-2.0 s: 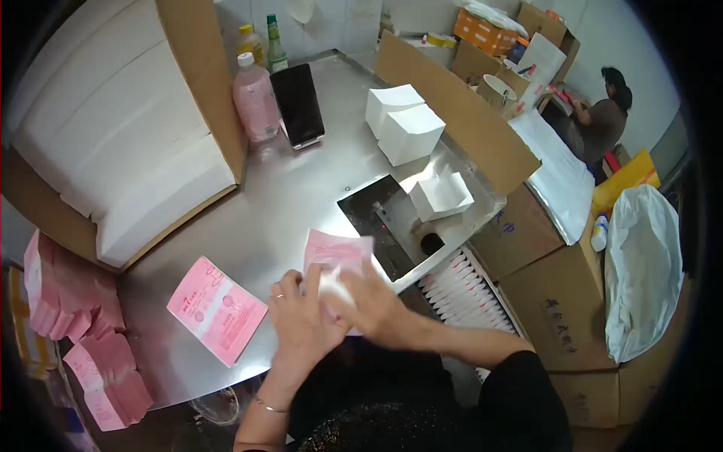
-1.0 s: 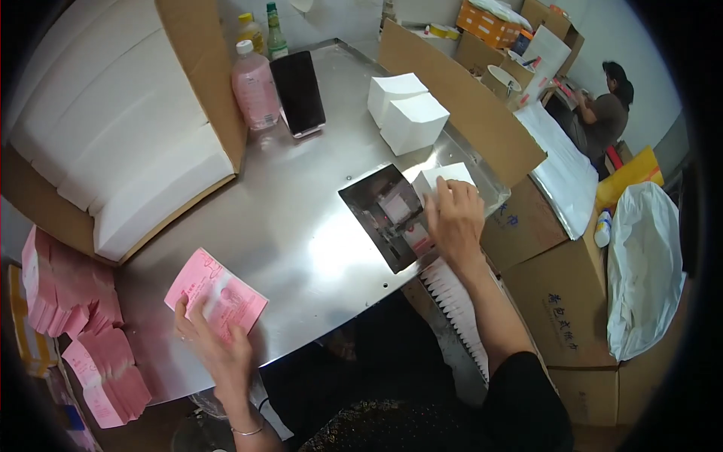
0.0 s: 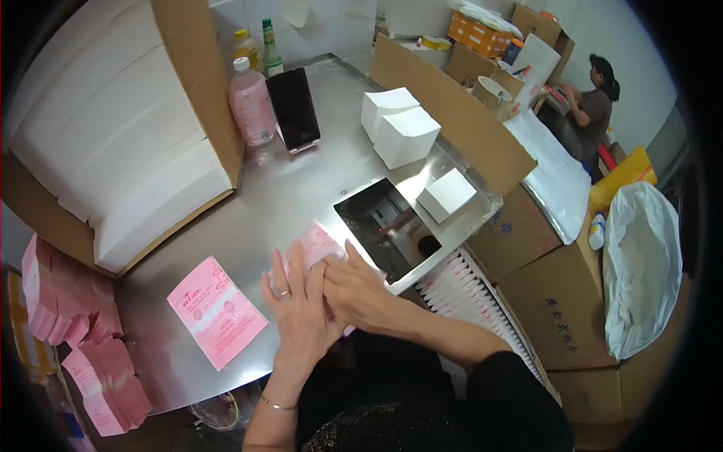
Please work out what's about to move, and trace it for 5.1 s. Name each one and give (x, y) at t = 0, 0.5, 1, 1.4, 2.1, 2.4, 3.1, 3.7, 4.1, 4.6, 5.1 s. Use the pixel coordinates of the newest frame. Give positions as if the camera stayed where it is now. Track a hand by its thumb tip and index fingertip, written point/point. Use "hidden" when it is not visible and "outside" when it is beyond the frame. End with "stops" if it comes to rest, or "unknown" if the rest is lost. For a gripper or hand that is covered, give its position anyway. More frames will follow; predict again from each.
pink printed tissue wrapper: (324, 262) (331, 267) (338, 266) (367, 234) (408, 237) hidden hidden hidden hidden hidden hidden
pink printed tissue wrapper: (217, 311) (217, 311) (217, 311) (217, 311) (265, 292) (331, 279) (331, 276) (338, 264) (376, 232) (408, 231) hidden
pink printed tissue wrapper: hidden hidden hidden hidden (211, 310) (211, 310) (211, 310) (211, 310) (211, 310) (223, 288) (328, 279)
small bundle of white tissues: hidden (454, 184) (340, 299) hidden hidden hidden hidden hidden hidden hidden hidden
small bundle of white tissues: hidden hidden hidden hidden (453, 185) (337, 317) hidden hidden hidden hidden hidden
small bundle of white tissues: hidden hidden hidden hidden hidden hidden hidden hidden hidden (459, 192) (337, 317)
left hand: (340, 299)/(319, 259) (347, 299)/(324, 269) (336, 313)/(328, 279) (316, 327)/(317, 293) (275, 320)/(272, 294) (337, 323)/(320, 289) (342, 297)/(322, 272) (346, 314)/(344, 267) (288, 334)/(294, 319) (234, 327)/(228, 315) (335, 324)/(322, 285)
right hand: (326, 296)/(321, 286) (444, 197)/(448, 200) (356, 327)/(339, 312) (368, 233)/(365, 227) (452, 198)/(451, 186) (347, 333)/(333, 322) (445, 203)/(448, 198) (346, 287)/(337, 270) (393, 242)/(390, 237) (446, 205)/(448, 209) (349, 339)/(334, 323)

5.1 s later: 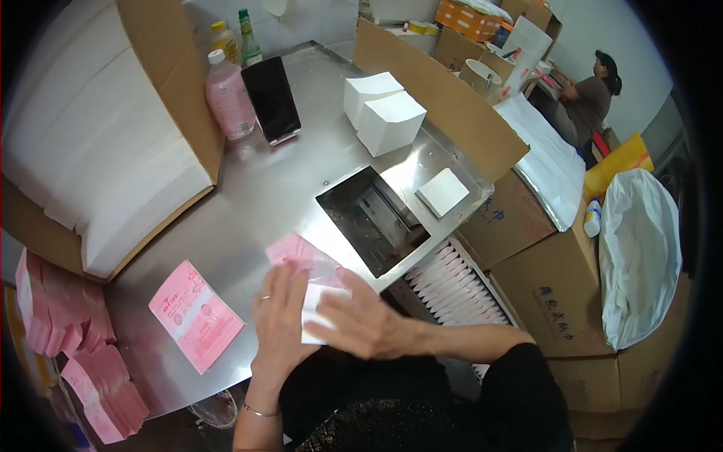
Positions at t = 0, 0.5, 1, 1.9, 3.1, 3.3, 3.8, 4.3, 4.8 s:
pink printed tissue wrapper: (311, 275) (300, 276) (316, 272) (322, 271) (397, 224) (397, 224) hidden hidden hidden
pink printed tissue wrapper: (195, 315) (195, 315) (195, 315) (195, 315) (195, 315) (195, 315) (193, 312) (289, 283) (310, 256)
short stack of white tissues: (442, 192) (444, 187) (432, 81) hidden hidden hidden hidden hidden hidden
stack of white tissues: (392, 124) (392, 124) (392, 124) (392, 124) (392, 124) (403, 145) (435, 176) stops
stack of white tissues: (369, 95) (369, 95) (369, 95) (369, 95) (366, 101) (383, 121) (417, 140) stops
left hand: (322, 319)/(306, 280) (321, 298)/(298, 268) (326, 293)/(307, 276) (325, 294)/(311, 276) (208, 338)/(195, 325) (207, 335)/(198, 326) (198, 332)/(197, 328) (301, 298)/(297, 297) (338, 302)/(313, 263)
right hand: (337, 335)/(320, 319) (421, 210)/(437, 194) (418, 103)/(419, 97) (403, 122)/(396, 104) (362, 81)/(371, 87) (383, 101)/(389, 111) (433, 170)/(439, 166) (444, 177)/(446, 168) (313, 277)/(308, 262)

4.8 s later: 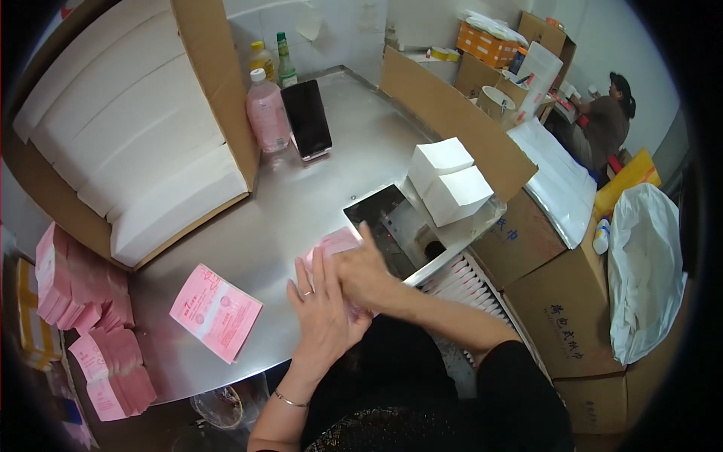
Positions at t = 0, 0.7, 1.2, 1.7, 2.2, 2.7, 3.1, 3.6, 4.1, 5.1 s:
pink printed tissue wrapper: (337, 262) (349, 277) (345, 242) (407, 234) (407, 234) hidden hidden hidden hidden hidden
pink printed tissue wrapper: (216, 312) (216, 312) (216, 312) (215, 307) (344, 281) (334, 272) (332, 280) (340, 268) (390, 232) hidden
pink printed tissue wrapper: hidden hidden hidden hidden (219, 312) (219, 312) (219, 312) (219, 312) (219, 312) (340, 265)
small bundle of white tissues: hidden hidden hidden hidden hidden hidden (465, 184) (348, 295) hidden hidden
left hand: (359, 307)/(340, 268) (351, 302)/(330, 282) (354, 309)/(343, 260) (216, 334)/(206, 318) (348, 313)/(358, 287) (345, 303)/(317, 267) (349, 301)/(323, 272) (346, 313)/(336, 271) (291, 339)/(292, 327) (351, 310)/(334, 269)
right hand: (338, 284)/(334, 269) (462, 199)/(463, 187) (346, 263)/(344, 252) (456, 200)/(458, 188) (456, 202)/(455, 189) (332, 301)/(324, 286) (452, 205)/(455, 198) (354, 324)/(339, 308) (408, 243)/(405, 234) (347, 293)/(342, 278)

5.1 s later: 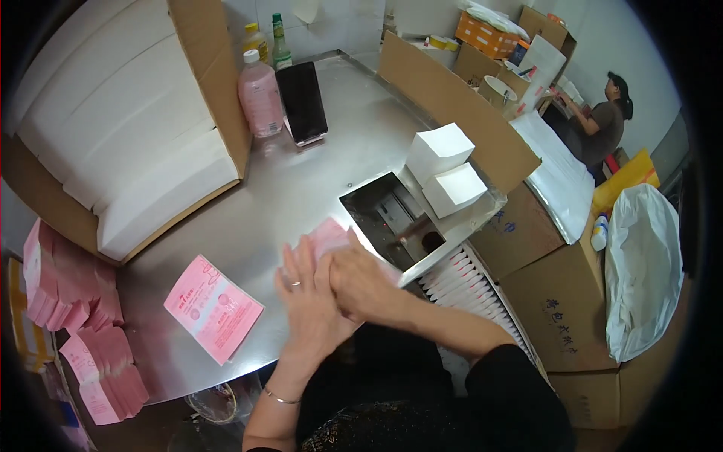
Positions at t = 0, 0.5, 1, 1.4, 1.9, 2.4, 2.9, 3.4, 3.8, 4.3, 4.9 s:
pink printed tissue wrapper: (337, 254) (337, 269) (345, 257) (387, 234) (415, 227) hidden hidden hidden hidden hidden hidden
pink printed tissue wrapper: (214, 308) (214, 308) (214, 308) (214, 308) (295, 273) (340, 247) (338, 267) (339, 270) (381, 222) (413, 224) hidden
pink printed tissue wrapper: hidden hidden hidden hidden (224, 279) (224, 279) (224, 279) (224, 279) (224, 279) (217, 294) (342, 279)
small bundle of white tissues: hidden (464, 176) (351, 281) hidden hidden hidden hidden hidden hidden hidden hidden
small bundle of white tissues: hidden hidden hidden hidden hidden hidden (465, 181) (350, 304) hidden hidden hidden
left hand: (349, 302)/(330, 260) (343, 290)/(324, 263) (337, 301)/(339, 257) (285, 328)/(286, 320) (303, 313)/(307, 296) (360, 296)/(337, 250) (356, 287)/(334, 255) (339, 301)/(329, 265) (290, 307)/(293, 287) (212, 304)/(212, 300) (335, 292)/(336, 286)
right hand: (343, 284)/(339, 268) (455, 195)/(457, 188) (354, 306)/(339, 291) (406, 227)/(401, 219) (455, 191)/(453, 183) (344, 275)/(338, 260) (449, 199)/(452, 192) (359, 310)/(343, 294) (386, 231)/(387, 231) (453, 194)/(457, 198) (454, 202)/(453, 185)

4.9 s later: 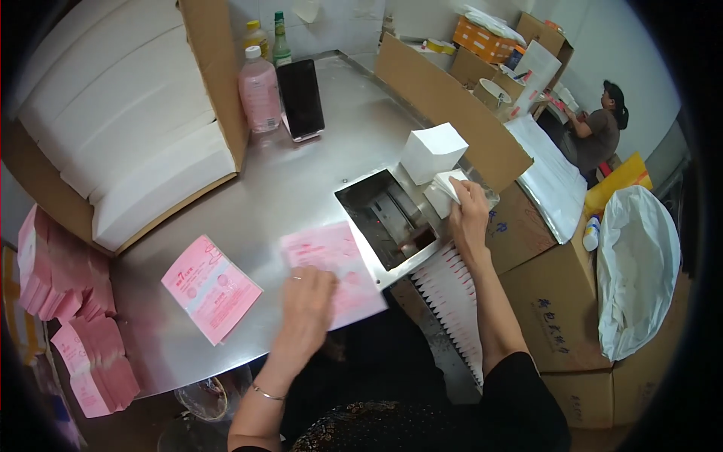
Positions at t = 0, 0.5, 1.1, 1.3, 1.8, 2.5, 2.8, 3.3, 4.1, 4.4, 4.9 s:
pink printed tissue wrapper: (333, 275) (331, 259) (346, 266) (351, 269) (373, 221) (408, 231) hidden hidden hidden hidden hidden
pink printed tissue wrapper: (211, 289) (211, 289) (211, 289) (211, 289) (211, 289) (197, 282) (272, 292) (278, 281) (325, 258) (327, 266) (330, 264)
small bundle of white tissues: hidden hidden (454, 186) (401, 216) hidden hidden hidden hidden hidden hidden hidden
left hand: (327, 288)/(328, 281) (336, 284)/(320, 246) (340, 285)/(326, 262) (341, 298)/(338, 269) (318, 311)/(319, 282) (210, 305)/(206, 280) (252, 298)/(256, 275) (281, 298)/(280, 293) (322, 289)/(290, 243) (338, 297)/(315, 260) (339, 290)/(319, 266)
right hand: (444, 201)/(443, 184) (329, 276)/(326, 267) (449, 203)/(446, 190) (407, 245)/(400, 224) (371, 226)/(373, 230) (439, 196)/(443, 202) (441, 197)/(442, 200) (453, 200)/(452, 179) (313, 281)/(313, 271) (421, 215)/(424, 201) (444, 204)/(444, 193)

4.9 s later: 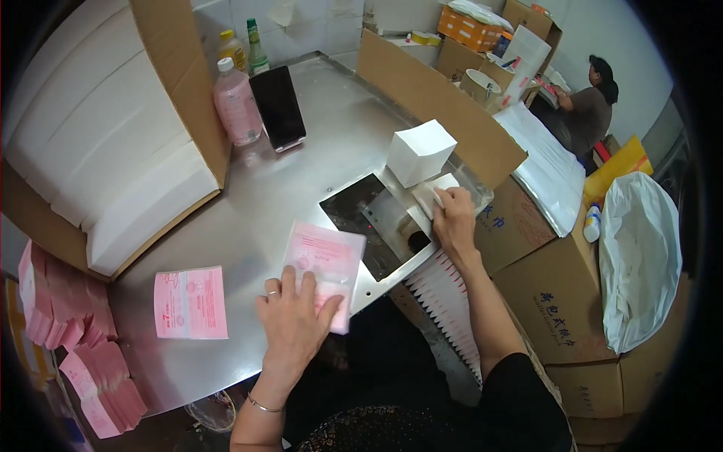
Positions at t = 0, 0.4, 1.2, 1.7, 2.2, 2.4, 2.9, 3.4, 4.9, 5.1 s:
pink printed tissue wrapper: (322, 275) (325, 266) (394, 224) hidden hidden hidden hidden hidden hidden hidden
pink printed tissue wrapper: (190, 303) (190, 303) (204, 298) (210, 296) (223, 290) (319, 289) (309, 281) (323, 274) (390, 225) (390, 225)
pink printed tissue wrapper: hidden hidden hidden hidden (201, 308) (201, 308) (201, 308) (201, 308) (213, 293) (215, 296)
stack of white tissues: (421, 153) (421, 153) (421, 153) (421, 153) (421, 153) (421, 153) (421, 153) (421, 153) (409, 158) (413, 169)
small bundle of white tissues: (443, 188) (329, 276) hidden hidden hidden hidden hidden hidden hidden hidden
small bundle of white tissues: hidden hidden hidden (424, 133) (428, 137) (350, 207) hidden hidden hidden hidden
left hand: (332, 301)/(310, 278) (329, 310)/(319, 264) (207, 317)/(200, 302) (212, 319)/(199, 300) (236, 315)/(211, 293) (324, 310)/(307, 282) (328, 311)/(304, 274) (339, 297)/(311, 282) (230, 319)/(223, 303) (223, 313)/(216, 303)
right hand: (437, 204)/(437, 193) (328, 294)/(319, 278) (429, 217)/(432, 210) (413, 144)/(419, 142) (422, 154)/(420, 144) (368, 226)/(358, 206) (357, 257)/(348, 240) (417, 148)/(420, 152) (414, 162)/(420, 142) (409, 179)/(419, 150)

